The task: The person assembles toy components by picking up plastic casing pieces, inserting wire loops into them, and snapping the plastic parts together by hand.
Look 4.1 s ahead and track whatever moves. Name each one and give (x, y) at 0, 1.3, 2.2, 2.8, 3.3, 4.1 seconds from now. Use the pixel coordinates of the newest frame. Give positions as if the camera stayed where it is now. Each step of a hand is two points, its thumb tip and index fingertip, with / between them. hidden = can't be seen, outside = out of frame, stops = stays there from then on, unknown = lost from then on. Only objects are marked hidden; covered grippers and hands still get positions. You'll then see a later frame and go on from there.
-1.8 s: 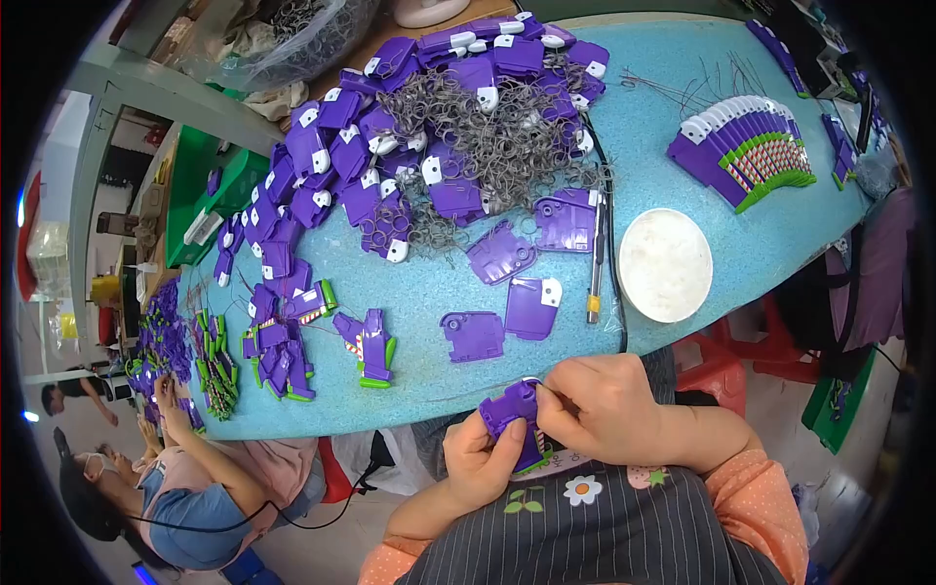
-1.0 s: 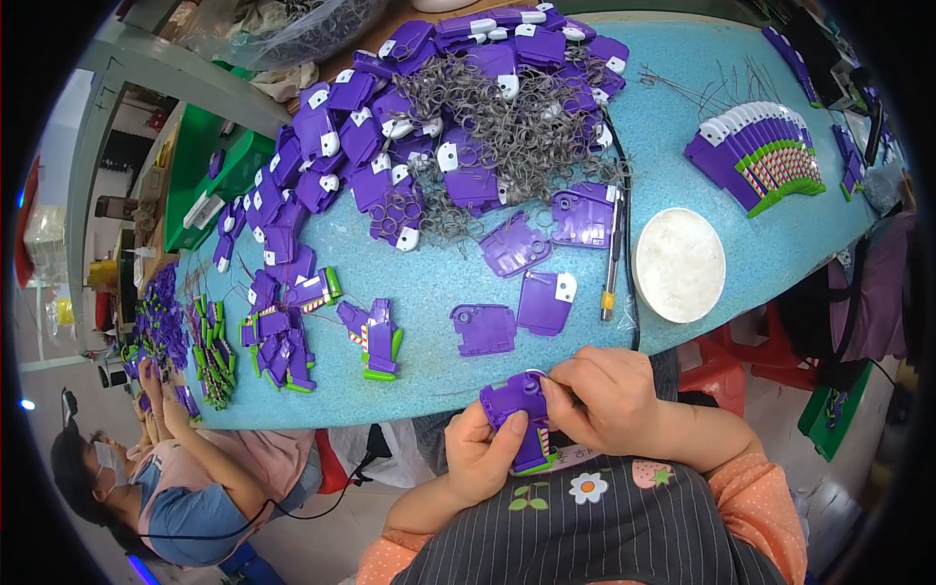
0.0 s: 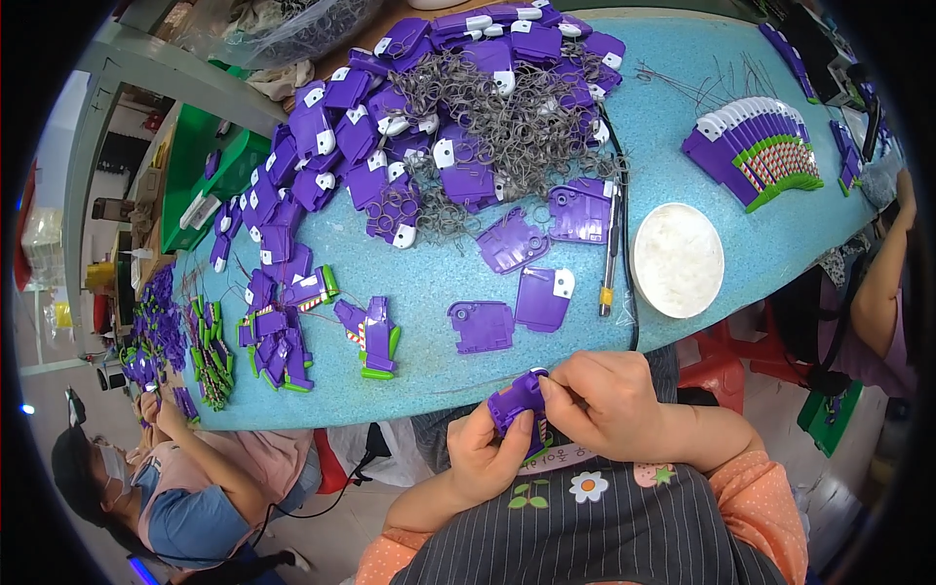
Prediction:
purple casing half 1: (515, 401) (479, 378) (500, 383) (525, 390) (485, 394) (502, 399)
purple wing with green tip 1: (538, 437) (507, 434) (517, 409) (529, 436) (502, 443) (521, 451)
left hand: (527, 414)/(527, 386) (484, 396)/(493, 358) (507, 396)/(495, 364) (530, 407)/(539, 376) (489, 413)/(503, 383) (506, 422)/(518, 381)
right hand: (550, 385)/(566, 390) (520, 400)/(510, 356) (527, 383)/(513, 358) (566, 386)/(580, 393) (659, 77)/(653, 75) (712, 228)/(731, 231)

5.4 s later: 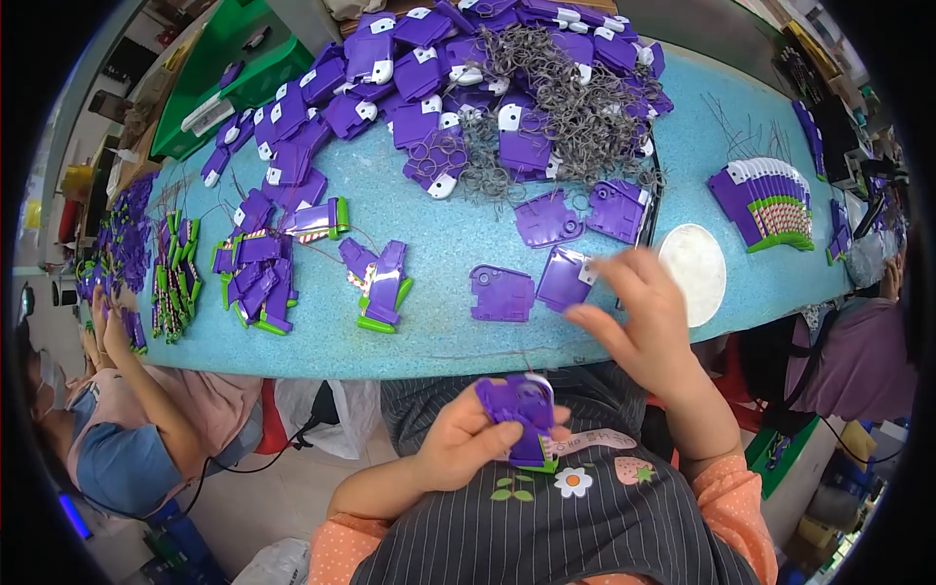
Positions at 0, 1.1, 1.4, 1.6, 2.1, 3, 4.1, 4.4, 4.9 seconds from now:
purple casing half 1: (515, 401) (532, 405) (536, 406) (538, 410) hidden hidden hidden hidden hidden
purple wing with green tip 1: (532, 446) (535, 446) (541, 445) (552, 431) (558, 383) (792, 277) (745, 228) stops
purple cover with white corner 1: (566, 279) (545, 388) (543, 402) (545, 404) (520, 353) (817, 233) (723, 193) stops
purple casing half 2: hidden hidden hidden hidden hidden hidden (508, 348) (239, 280) (385, 278)
purple cover with white corner 2: hidden hidden hidden hidden hidden hidden (532, 359) (547, 284) (547, 284)
purple wing with green tip 2: (386, 287) (386, 287) (386, 287) (386, 287) (386, 287) (386, 287) (386, 287) (386, 287) (585, 273)
left hand: (514, 430)/(536, 383) (539, 408)/(550, 382) (538, 423)/(542, 399) (540, 426)/(548, 397) (522, 365)/(525, 345) (331, 163)/(278, 131) (493, 372)/(492, 315) (233, 278)/(244, 272) (385, 295)/(397, 261)
right hand: (585, 312)/(601, 266) (559, 388)/(573, 332) (559, 403)/(575, 387) (558, 414)/(577, 395) (563, 409)/(566, 384) (803, 263)/(813, 238) (536, 382)/(544, 309) (414, 365)/(397, 278) (576, 292)/(592, 273)

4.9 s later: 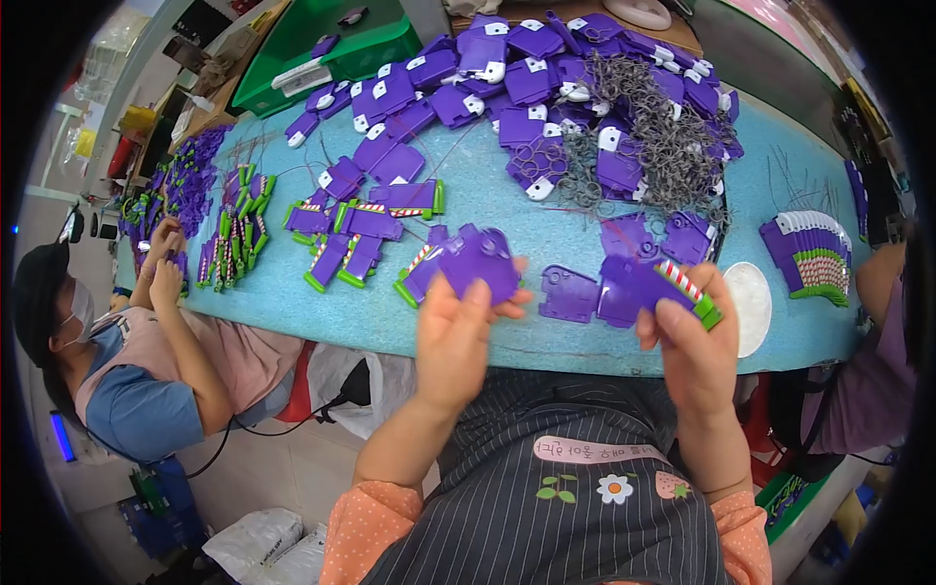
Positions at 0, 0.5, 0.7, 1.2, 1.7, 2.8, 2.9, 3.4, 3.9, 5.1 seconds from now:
purple casing half 2: (478, 265) (567, 352) (603, 385) (607, 395) (577, 351) (586, 374) (568, 346) (565, 344) (499, 324) (580, 331)
purple wing with green tip 2: (665, 290) (557, 408) (574, 442) (574, 451) (585, 401) (586, 425) (582, 401) (587, 402) (539, 374) (578, 392)
left hand: (478, 280)/(490, 251) (560, 354)/(580, 334) (594, 385)/(617, 384) (602, 396)/(619, 388) (580, 376)/(590, 337) (584, 391)/(600, 359) (576, 368)/(580, 334) (573, 370)/(573, 327) (504, 348)/(506, 305) (582, 345)/(592, 321)
right hand: (657, 305)/(671, 290) (663, 278)/(631, 260) (652, 261)/(613, 238) (673, 298)/(655, 285) (625, 356)/(631, 335) (649, 286)/(657, 273) (611, 367)/(610, 321) (586, 355)/(578, 343) (556, 194)/(550, 188) (764, 303)/(770, 301)

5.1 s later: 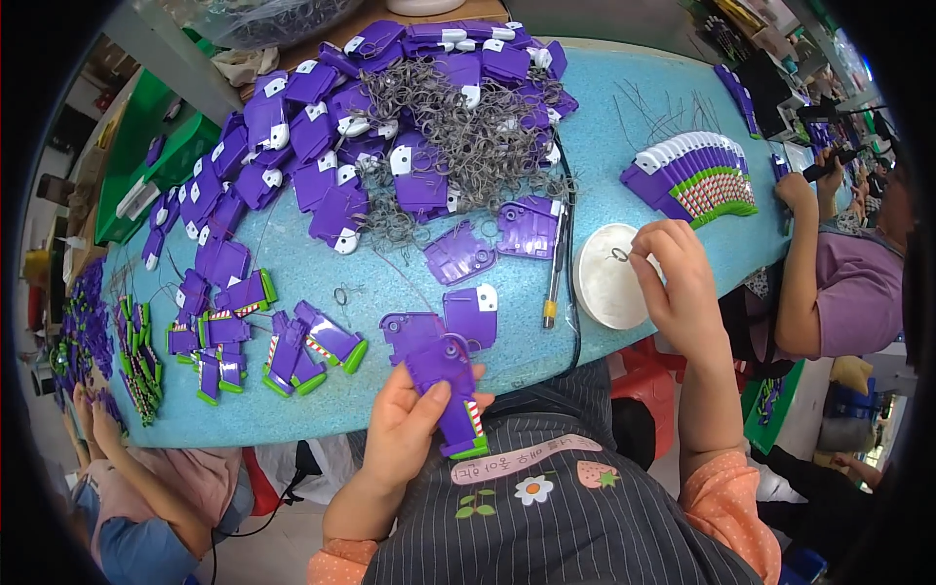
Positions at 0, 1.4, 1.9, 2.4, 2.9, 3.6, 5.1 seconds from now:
purple casing half 2: (439, 367) (502, 405) (510, 456) (473, 422) hidden hidden hidden
purple cover with white corner 2: (471, 316) (471, 316) (471, 316) (542, 292) (495, 430) (492, 433) (447, 414)
purple wing with green tip 2: (461, 426) (496, 455) (496, 490) (480, 476) (495, 483) (486, 476) (484, 424)
wire loop spring 2: (620, 254) (524, 396) (531, 455) (486, 404) hidden hidden hidden
left hand: (443, 382)/(452, 351) (495, 431)/(509, 388) (498, 477)/(517, 451) (476, 448)/(485, 407) (504, 464)/(506, 411) (490, 453)/(492, 421) (458, 423)/(454, 396)
right hand: (643, 259)/(648, 256) (544, 392)/(546, 386) (524, 417)/(512, 387) (554, 295)/(563, 268) (518, 429)/(494, 396) (517, 437)/(505, 403) (487, 432)/(495, 416)

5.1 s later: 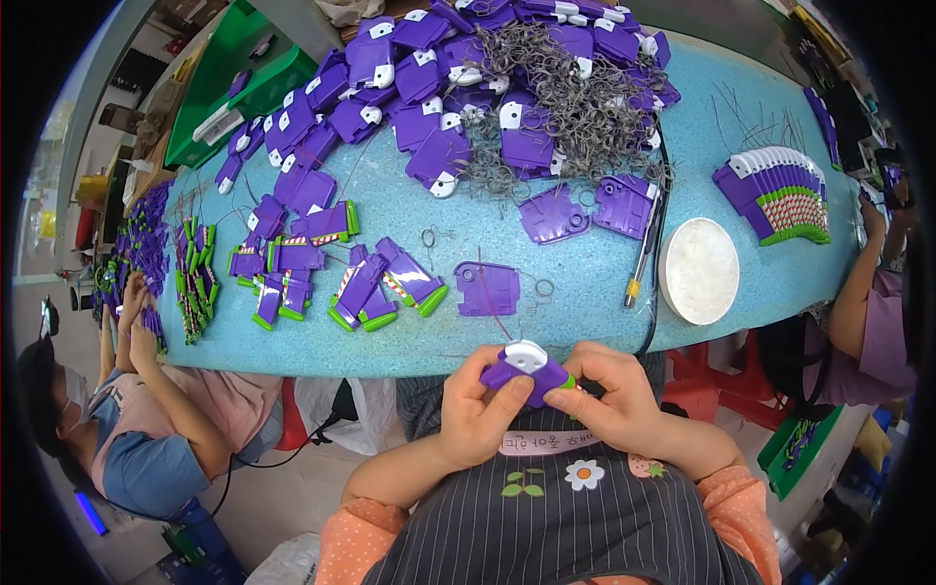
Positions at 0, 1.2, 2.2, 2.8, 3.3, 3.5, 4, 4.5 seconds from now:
purple cover with white corner 2: (519, 371) (723, 179) (734, 185) stops
purple wing with green tip 2: (554, 388) (746, 211) (757, 224) stops
purple casing half 3: hidden hidden (546, 376) (398, 304) (397, 333) (267, 318) (364, 286) (399, 313)
purple cover with white corner 3: (439, 161) (434, 159) (557, 375) (585, 255) (585, 271) stops
purple wing with green tip 3: (411, 276) (411, 276) (411, 276) (411, 276) (411, 276) (411, 276) (441, 275) (458, 269)
purple casing half 4: (487, 288) (487, 288) (487, 288) (491, 294) (525, 311) stops
bunch of purple wings with green tips: (297, 259) (297, 259) (297, 259) (297, 259) (297, 259) (293, 258) (383, 254) (374, 252)
left hand: (526, 384)/(527, 356) (420, 169)/(402, 170) (541, 413)/(544, 354) (395, 297)/(411, 277) (385, 340)/(398, 318) (259, 326)/(266, 308) (340, 289)/(338, 256) (388, 314)/(404, 293)
right hand: (552, 398)/(562, 385) (736, 188)/(747, 178) (548, 419)/(559, 334) (571, 299)/(561, 279) outside (415, 127)/(420, 86) (467, 362)/(444, 308) (496, 323)/(476, 299)

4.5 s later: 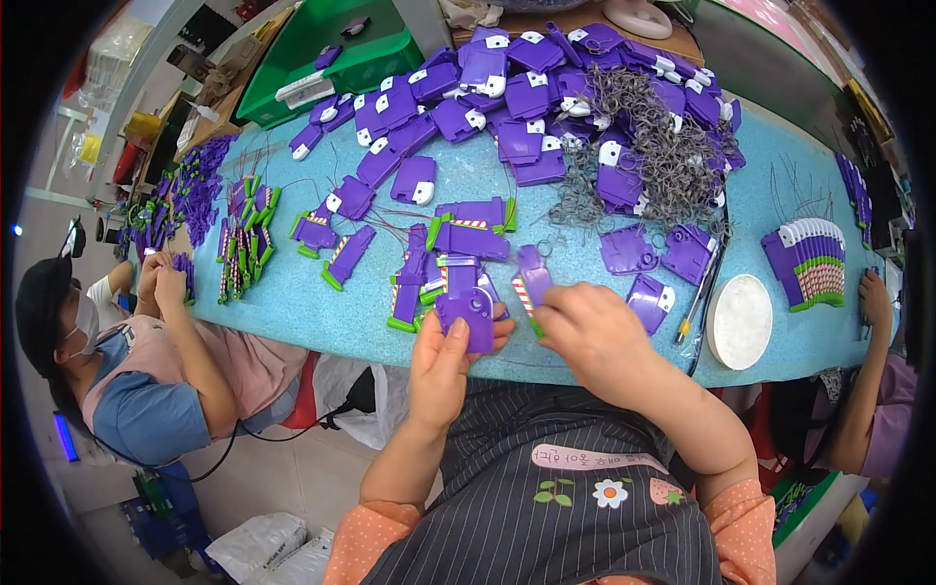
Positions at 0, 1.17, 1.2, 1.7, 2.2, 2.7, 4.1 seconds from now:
purple casing half 3: (467, 317) (575, 366) (575, 366) (581, 380) (582, 381) (593, 411) (524, 382)
purple wing with green tip 3: (535, 285) (585, 409) (585, 410) (589, 424) (592, 413) (580, 453) (546, 431)
wire loop spring 3: (544, 249) (544, 249) (544, 249) (544, 249) (544, 249) (544, 249) (728, 294)
left hand: (458, 316)/(473, 299) (568, 383)/(585, 356) (570, 386)/(587, 358) (575, 398)/(592, 373) (576, 401)/(583, 372) (586, 428)/(606, 403) (527, 407)/(540, 369)
right hand: (556, 342)/(545, 316) (622, 375)/(626, 354) (621, 374)/(625, 353) (622, 375)/(631, 366) (615, 375)/(628, 364) (652, 277)/(650, 287) (738, 309)/(741, 312)

